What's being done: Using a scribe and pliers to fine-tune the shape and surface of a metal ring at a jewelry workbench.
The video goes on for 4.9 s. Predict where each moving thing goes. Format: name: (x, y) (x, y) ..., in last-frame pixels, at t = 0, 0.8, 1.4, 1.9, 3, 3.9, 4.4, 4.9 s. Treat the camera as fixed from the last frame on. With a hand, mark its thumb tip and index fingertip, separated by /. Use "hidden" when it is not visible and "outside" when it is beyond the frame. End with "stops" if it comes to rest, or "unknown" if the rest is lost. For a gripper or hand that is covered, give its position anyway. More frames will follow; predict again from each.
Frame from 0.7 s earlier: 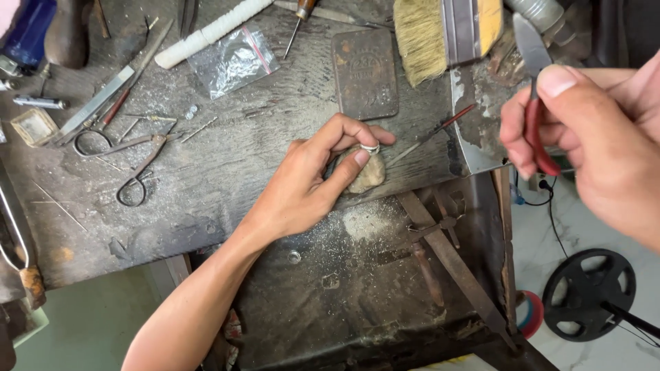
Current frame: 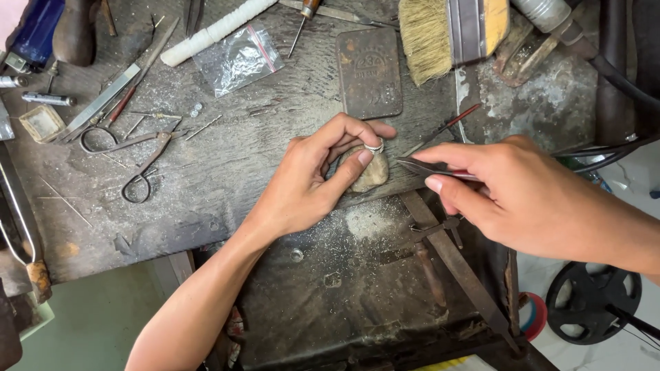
silver metal ring: (373, 146) (373, 152) (371, 152) (369, 153) (370, 149) (374, 148) (372, 141) (363, 137)
red-handled pliers: (438, 171) (424, 166) (419, 163) (415, 163) (428, 166) (458, 114) (404, 46) outside
left hand: (369, 155)/(377, 149) (371, 159)/(379, 148) (372, 160)/(376, 147) (370, 160)/(376, 147) (367, 158)/(374, 146) (371, 158)/(378, 146) (368, 154)/(368, 126) (361, 148)/(365, 130)
right hand: (435, 185)/(409, 161) (420, 178)/(404, 184) (415, 175)/(398, 180) (410, 170)/(429, 208) (425, 176)/(431, 211) (468, 125)/(453, 155) unknown

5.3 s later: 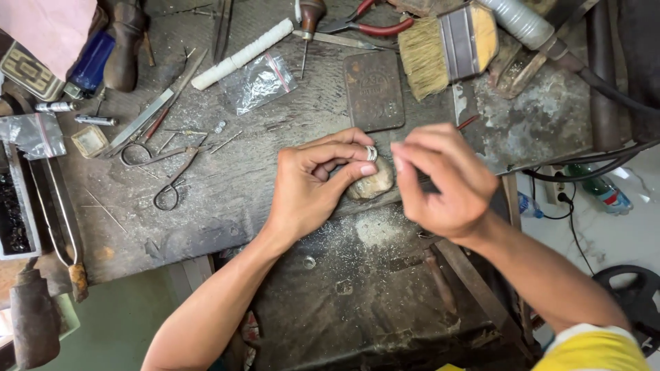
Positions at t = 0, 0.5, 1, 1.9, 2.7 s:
silver metal ring: (370, 154) (377, 164) (378, 167) (382, 167) (377, 160)
left hand: (375, 170)/(374, 157) (380, 177)/(379, 168) (383, 180)/(370, 170) (388, 179)/(374, 147) (378, 176)/(364, 143)
right hand: (398, 152)/(396, 151) (396, 176)/(391, 174) (388, 173)/(387, 166) (392, 172)/(389, 170) (393, 175)/(395, 161)

